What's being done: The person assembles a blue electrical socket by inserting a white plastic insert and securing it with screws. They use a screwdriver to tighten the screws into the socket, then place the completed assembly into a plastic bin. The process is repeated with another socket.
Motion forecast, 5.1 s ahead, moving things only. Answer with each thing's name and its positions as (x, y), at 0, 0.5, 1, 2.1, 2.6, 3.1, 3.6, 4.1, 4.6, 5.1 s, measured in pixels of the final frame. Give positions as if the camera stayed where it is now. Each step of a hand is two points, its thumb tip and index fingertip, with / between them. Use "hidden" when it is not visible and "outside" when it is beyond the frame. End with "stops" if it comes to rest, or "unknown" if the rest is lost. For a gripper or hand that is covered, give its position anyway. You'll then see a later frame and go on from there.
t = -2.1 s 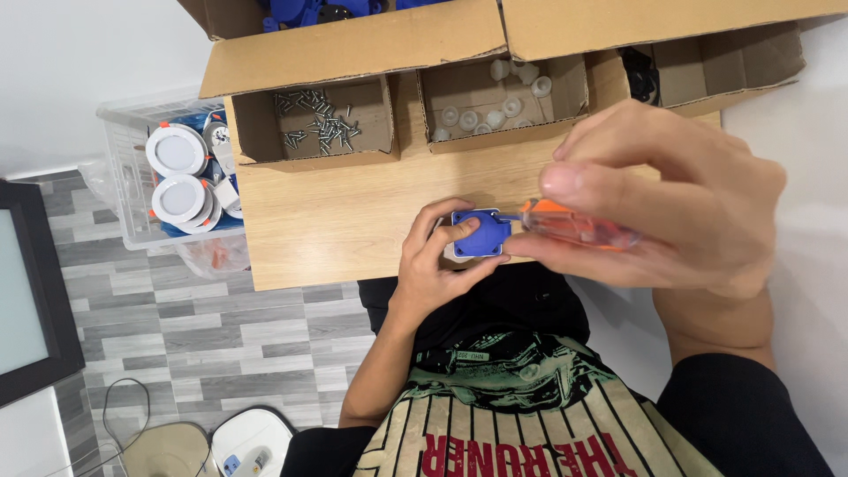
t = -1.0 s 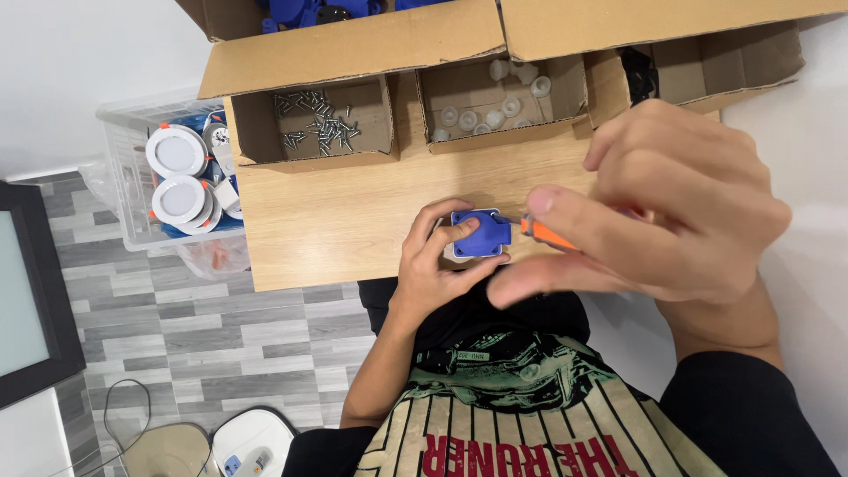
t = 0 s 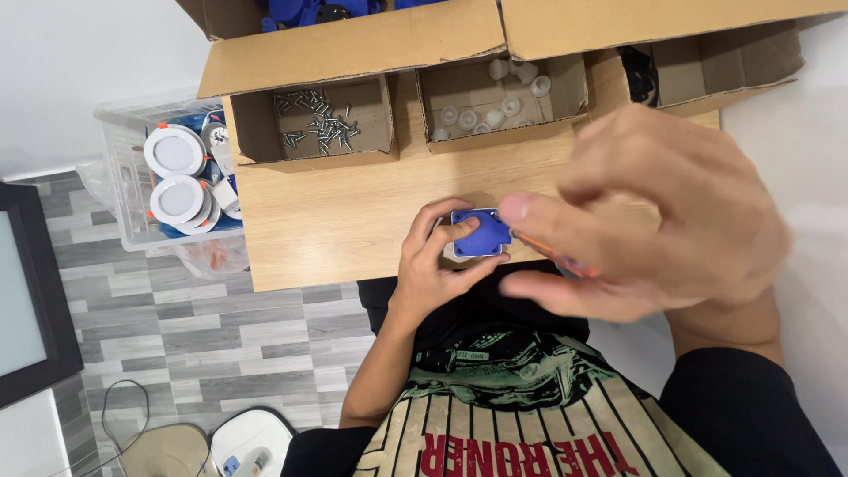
orange-handled screwdriver: (541, 244) (538, 230) (556, 250) (510, 205) (519, 206) (524, 164) (388, 108) (445, 113) (597, 211) (605, 238)
small metal screw: (494, 213) (494, 213) (494, 214) (468, 216) (467, 219) (484, 213) (487, 213) (489, 215) (486, 223) (486, 223)
small metal screw: hidden hidden hidden hidden hidden hidden (311, 114) (313, 110) (388, 205) (407, 255)
left hand: (507, 259)/(474, 224) (504, 258)/(474, 224) (508, 258)/(475, 222) (514, 248)/(473, 224) (517, 244)/(474, 226) (516, 253)/(472, 232) (512, 256)/(473, 225) (513, 261)/(474, 220) (392, 251)/(375, 221) (422, 252)/(414, 244)
right hand: (508, 275)/(515, 208) (513, 263)/(521, 199) (575, 250)/(520, 223) (487, 217)/(543, 141) (494, 215)/(584, 150) (561, 171)/(596, 125) (405, 119)/(413, 101) (478, 124)/(518, 96) (666, 226)/(732, 197) (675, 249)/(734, 216)

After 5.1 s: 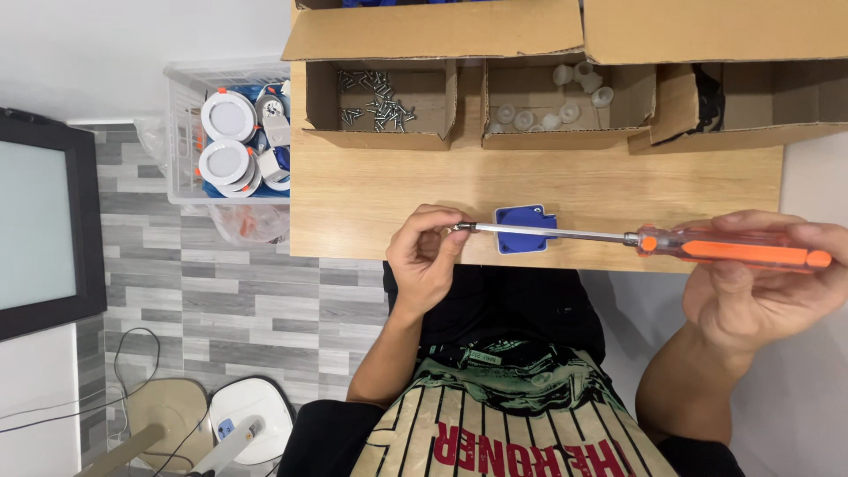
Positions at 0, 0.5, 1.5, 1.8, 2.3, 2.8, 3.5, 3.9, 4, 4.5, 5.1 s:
orange-handled screwdriver: (655, 241) (690, 281) (652, 256) (633, 254) (632, 265) (623, 283) (586, 275) (585, 303) (595, 320) (605, 258) (605, 305)
small metal screw: (450, 229) (493, 266) (541, 239) (538, 236) (520, 252) (514, 281) (521, 312) (536, 343) (543, 357) (554, 319) (563, 364)
left hand: (465, 230)/(458, 220) (494, 269)/(490, 267) (535, 252)/(516, 216) (538, 248)/(517, 213) (532, 254)/(512, 216) (532, 256)/(514, 219) (531, 256)/(517, 215) (533, 257)/(516, 218) stops
right hand: (730, 260)/(800, 232) (787, 309)/(797, 263) (717, 286)/(722, 238) (628, 286)/(741, 271) (695, 279)/(704, 220) (568, 257)/(726, 225) (551, 232)/(627, 267) (607, 297)/(599, 283) (619, 318)/(593, 279) (563, 223)/(635, 231) (603, 300)/(619, 271)

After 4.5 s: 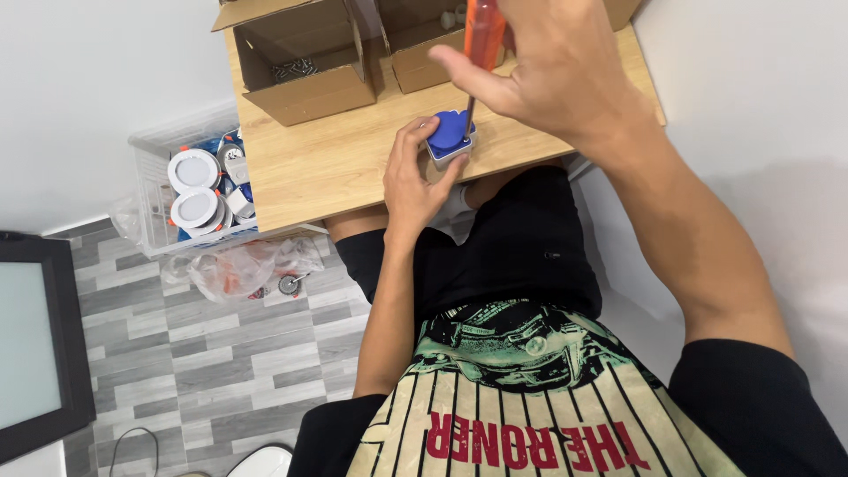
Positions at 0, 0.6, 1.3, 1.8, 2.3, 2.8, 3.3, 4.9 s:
orange-handled screwdriver: (478, 64) (471, 65) (473, 59) (474, 56) (465, 60) (483, 49) (477, 34) (531, 89)
blue electrical socket: (450, 136) (450, 134) (451, 138) (450, 134) (449, 134) (451, 134) (450, 126) (447, 115)
small metal screw: (466, 140) (468, 142) (468, 144) (468, 145) (463, 146) (468, 135) (461, 90) hidden
right hand: (438, 45)/(485, 25) (468, 61)/(464, 23) unknown

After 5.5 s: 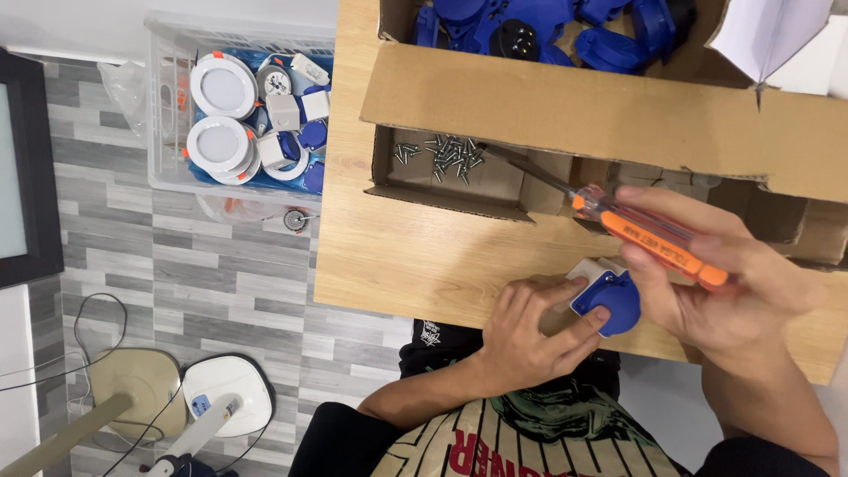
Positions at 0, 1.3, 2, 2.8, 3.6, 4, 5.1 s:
orange-handled screwdriver: (594, 205) (783, 395) (747, 434) outside outside outside outside
blue electrical socket: (607, 301) (618, 331) (618, 331) (618, 331) (609, 342) (618, 350) (615, 350)
small metal screw: (610, 278) (618, 305) (618, 305) (618, 305) hidden hidden hidden
small metal screw: hidden (535, 294) (553, 379) (591, 415) (703, 454) outside outside
left hand: (604, 332)/(603, 311) (527, 363)/(518, 319) (549, 378)/(548, 379) (611, 440)/(626, 422) (630, 368)/(638, 333) (630, 383)/(645, 338) (621, 377)/(648, 341)
right hand: (634, 251)/(702, 255) outside outside outside outside outside outside

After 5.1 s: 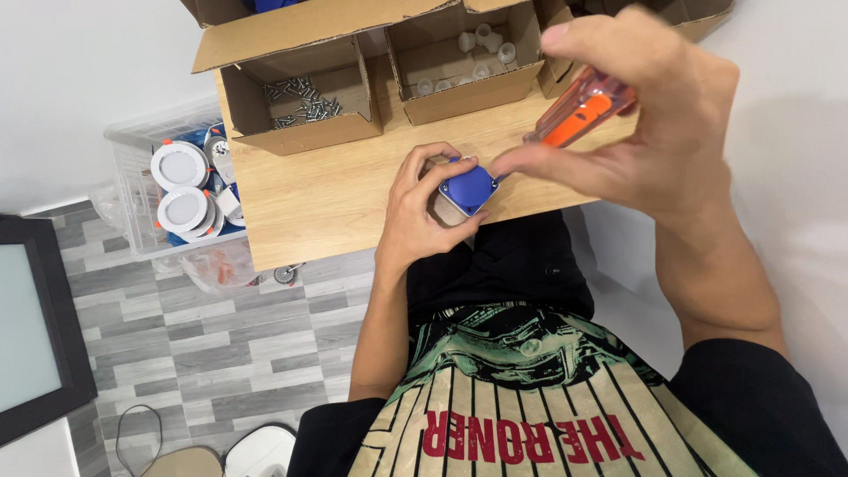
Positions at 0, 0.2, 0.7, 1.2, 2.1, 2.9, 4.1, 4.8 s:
orange-handled screwdriver: (546, 136) (540, 134) (545, 143) (529, 155) (527, 171) (517, 152) (512, 149) (529, 148)
right hand: (497, 163)/(564, 41) (554, 126)/(560, 7) (472, 168)/(551, 61) (549, 152)/(551, 56) (562, 177)/(532, 96) (477, 160)/(511, 68) (544, 139)/(496, 58) (456, 155)/(533, 69)

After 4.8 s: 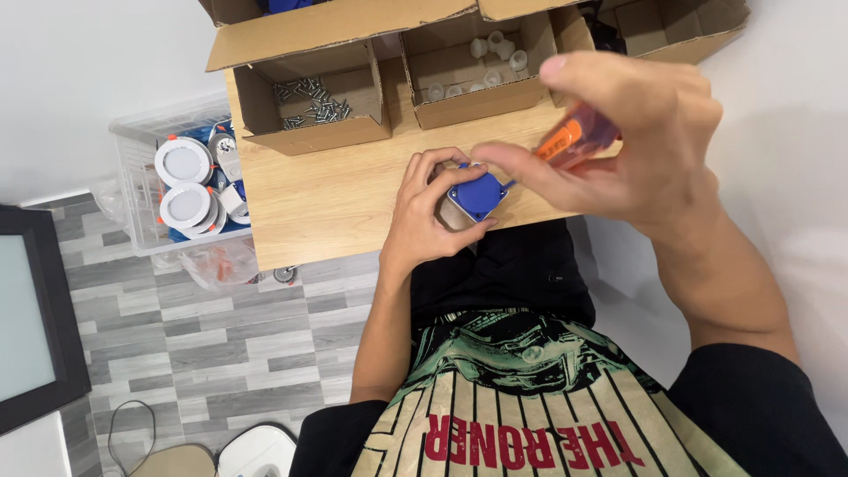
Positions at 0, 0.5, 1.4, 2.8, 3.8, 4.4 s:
orange-handled screwdriver: (546, 154) (542, 164) (538, 169) (637, 111) (389, 75) (416, 52)
left hand: (497, 221)/(481, 173) (498, 220)/(484, 170) (498, 220)/(484, 170) (503, 223)/(464, 177) (503, 215)/(469, 158) (501, 214)/(467, 163)
right hand: (472, 159)/(555, 76) (569, 169)/(536, 109) (563, 159)/(545, 118) (681, 118)/(652, 109) (417, 94)/(443, 74) (451, 63)/(484, 43)

